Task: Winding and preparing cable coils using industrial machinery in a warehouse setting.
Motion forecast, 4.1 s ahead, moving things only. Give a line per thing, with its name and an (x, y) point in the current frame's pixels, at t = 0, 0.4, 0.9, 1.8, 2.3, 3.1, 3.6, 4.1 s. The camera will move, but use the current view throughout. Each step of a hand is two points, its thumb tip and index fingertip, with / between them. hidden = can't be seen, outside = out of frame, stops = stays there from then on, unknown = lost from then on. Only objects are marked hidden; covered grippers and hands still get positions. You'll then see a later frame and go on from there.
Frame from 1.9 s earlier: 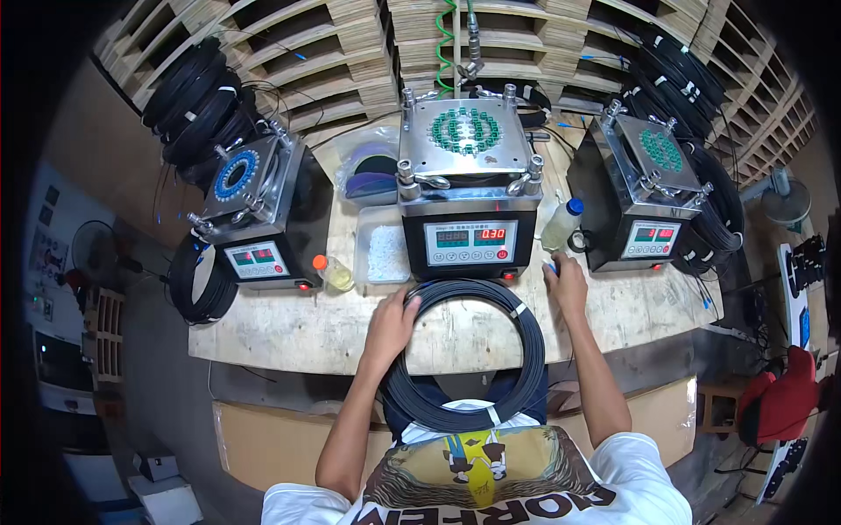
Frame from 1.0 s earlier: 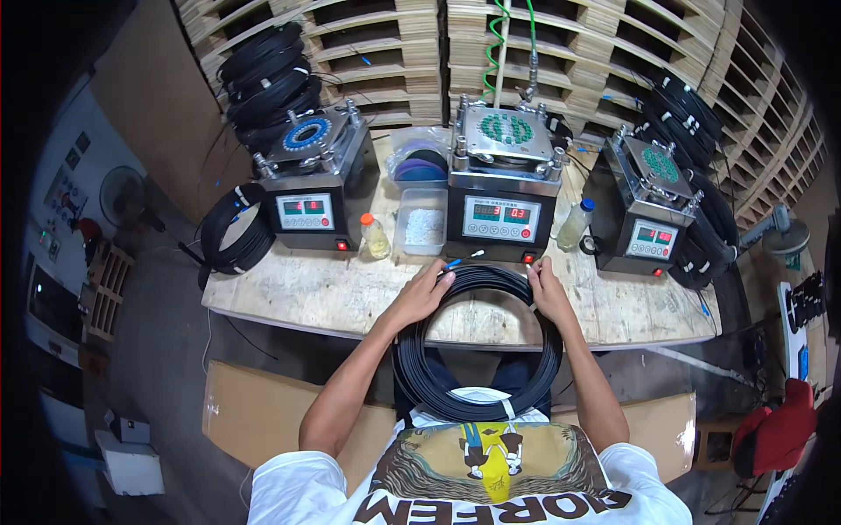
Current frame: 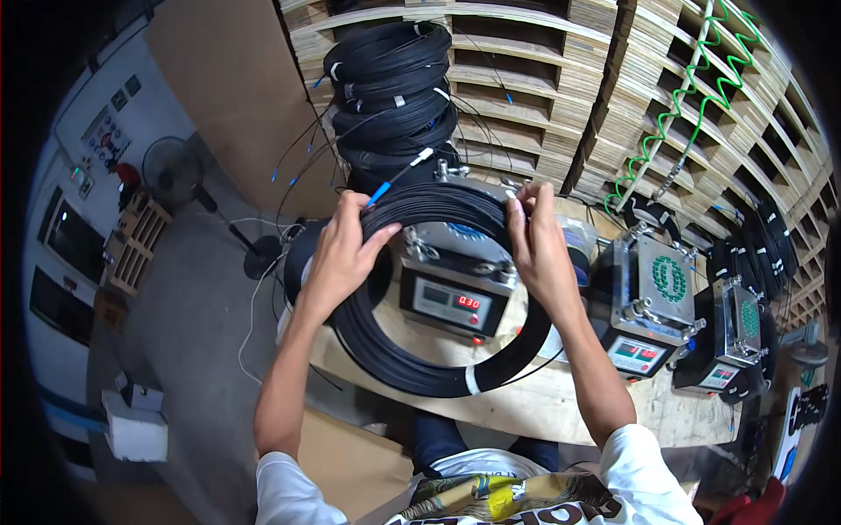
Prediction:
black cable coil with blue connectors: (440, 289) (451, 263) (451, 257) (454, 273) (456, 268) (454, 267) (460, 270) (462, 271)
left hand: (396, 226)/(369, 202) (427, 217)/(408, 193) (444, 195)/(429, 166) (406, 176)/(418, 171) (498, 164)/(497, 168) (491, 163)/(483, 168) (465, 169)/(466, 178) (459, 184)/(455, 181)
right hand: (516, 202)/(526, 199) (529, 201)/(540, 201) (545, 201)/(554, 203) (519, 164)/(521, 145) (499, 176)/(505, 157) (496, 178)/(497, 168) (509, 189)/(499, 182) (505, 193)/(503, 194)

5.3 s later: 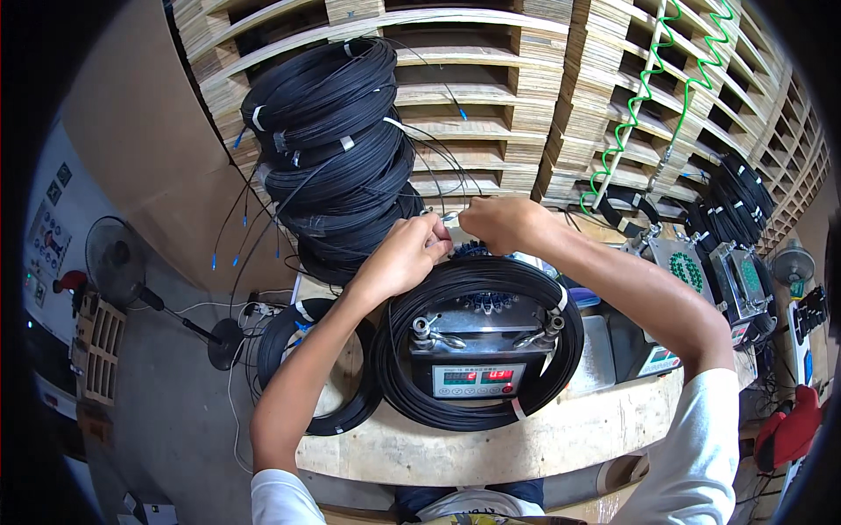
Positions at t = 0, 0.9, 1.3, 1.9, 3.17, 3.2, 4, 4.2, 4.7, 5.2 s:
left hand: (451, 245)/(445, 243) (462, 235)/(456, 241) (472, 230)/(463, 228) (471, 234)/(474, 230) (474, 237)/(467, 235) (473, 242)/(464, 239) (487, 208)/(486, 223) (492, 208)/(490, 222) (498, 214)/(491, 227) (500, 213)/(496, 225)
right hand: (499, 249)/(485, 237) (484, 240)/(479, 230) (488, 234)/(479, 219) (502, 244)/(494, 230) (498, 242)/(497, 230) (497, 242)/(496, 230) (502, 209)/(508, 210) (522, 198)/(530, 211) (548, 203)/(538, 193) (542, 203)/(546, 221)

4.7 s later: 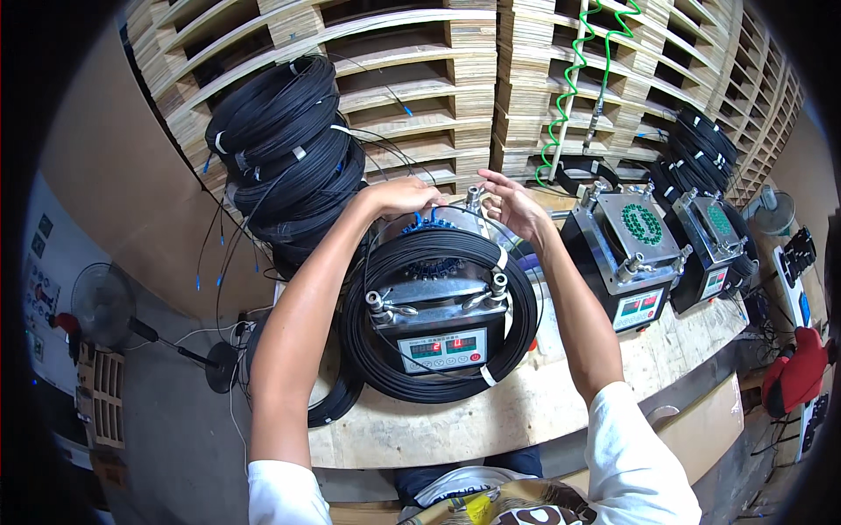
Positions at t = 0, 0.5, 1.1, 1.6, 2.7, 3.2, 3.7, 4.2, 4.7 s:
metal clamp lever: (390, 310) (390, 310) (390, 310) (390, 310) (390, 310) (390, 310) (390, 310) (384, 313) (371, 317)
left hand: (443, 196)/(441, 210) (445, 195)/(446, 207) (451, 194)/(450, 206) (386, 176)/(397, 174) (359, 192)/(375, 196) (372, 191)/(382, 198) (379, 266)/(373, 252) (396, 320)/(383, 321) (379, 330)/(363, 319)
right hand: (490, 179)/(482, 172) (485, 180)/(492, 196) (489, 179)/(491, 160) (482, 212)/(492, 169) (486, 209)/(498, 174) (485, 208)/(499, 175) (523, 207)/(532, 181) (491, 312)/(487, 285) (495, 317)/(484, 289)

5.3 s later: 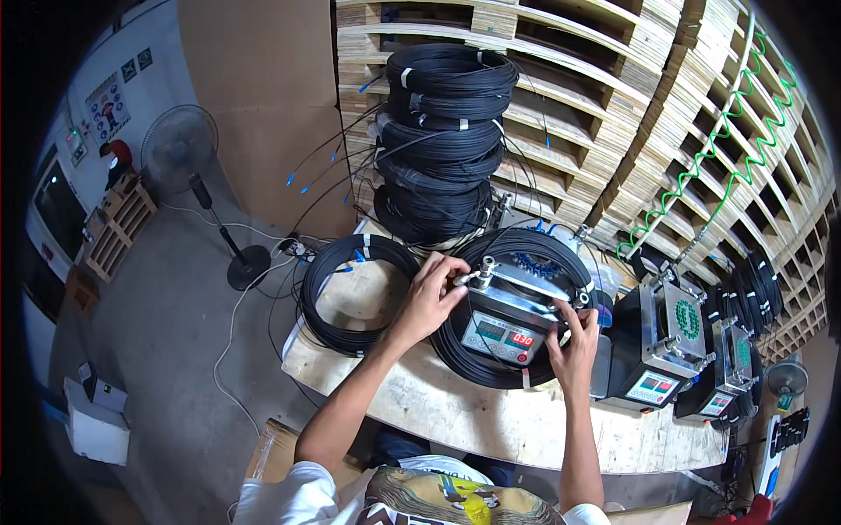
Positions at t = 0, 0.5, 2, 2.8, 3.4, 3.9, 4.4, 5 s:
metal clamp lever: (562, 306) (565, 306) (586, 316) stops
left hand: (471, 280)/(468, 267) (468, 282)/(466, 268) (459, 271)/(458, 271) (462, 270)/(461, 266) (466, 269)/(465, 267) (465, 270)/(466, 261) (427, 294)/(429, 269) (463, 218)/(484, 222)
right hand: (559, 330)/(564, 302) (559, 330)/(565, 300) (586, 326)/(597, 314) (572, 329)/(599, 321) (526, 354)/(541, 347) (527, 360)/(539, 350) (596, 359)/(607, 343) (622, 285)/(611, 266)

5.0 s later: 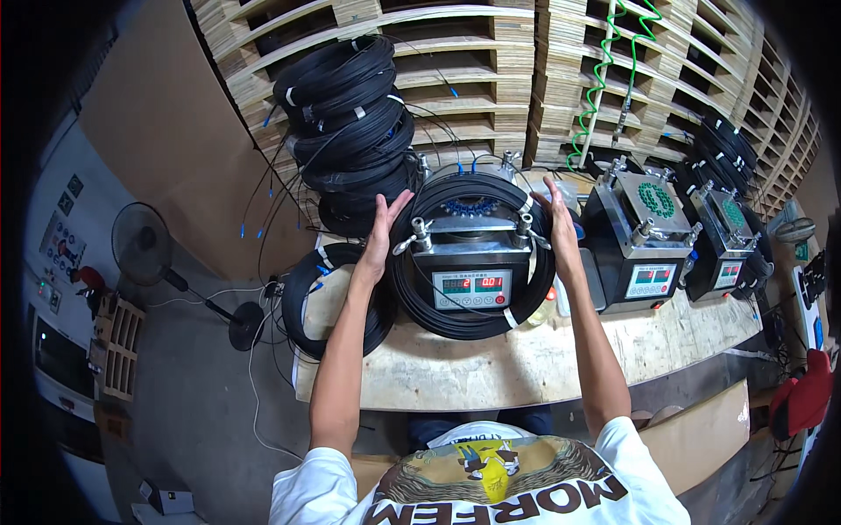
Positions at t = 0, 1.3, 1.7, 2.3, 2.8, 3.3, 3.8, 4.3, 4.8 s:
left hand: (382, 197)/(410, 192) (408, 152)/(416, 170) (408, 153)/(418, 161) (420, 155)/(413, 159) (418, 154)/(418, 161) (417, 159)/(413, 164) (425, 161)/(419, 164) stops
right hand: (564, 193)/(550, 180) (524, 147)/(514, 155) (518, 145)/(517, 159) (527, 155)/(523, 151) (531, 153)/(523, 153) (526, 155)/(519, 157) (525, 156)/(526, 153) (521, 157)/(522, 150) (519, 162)/(520, 153)

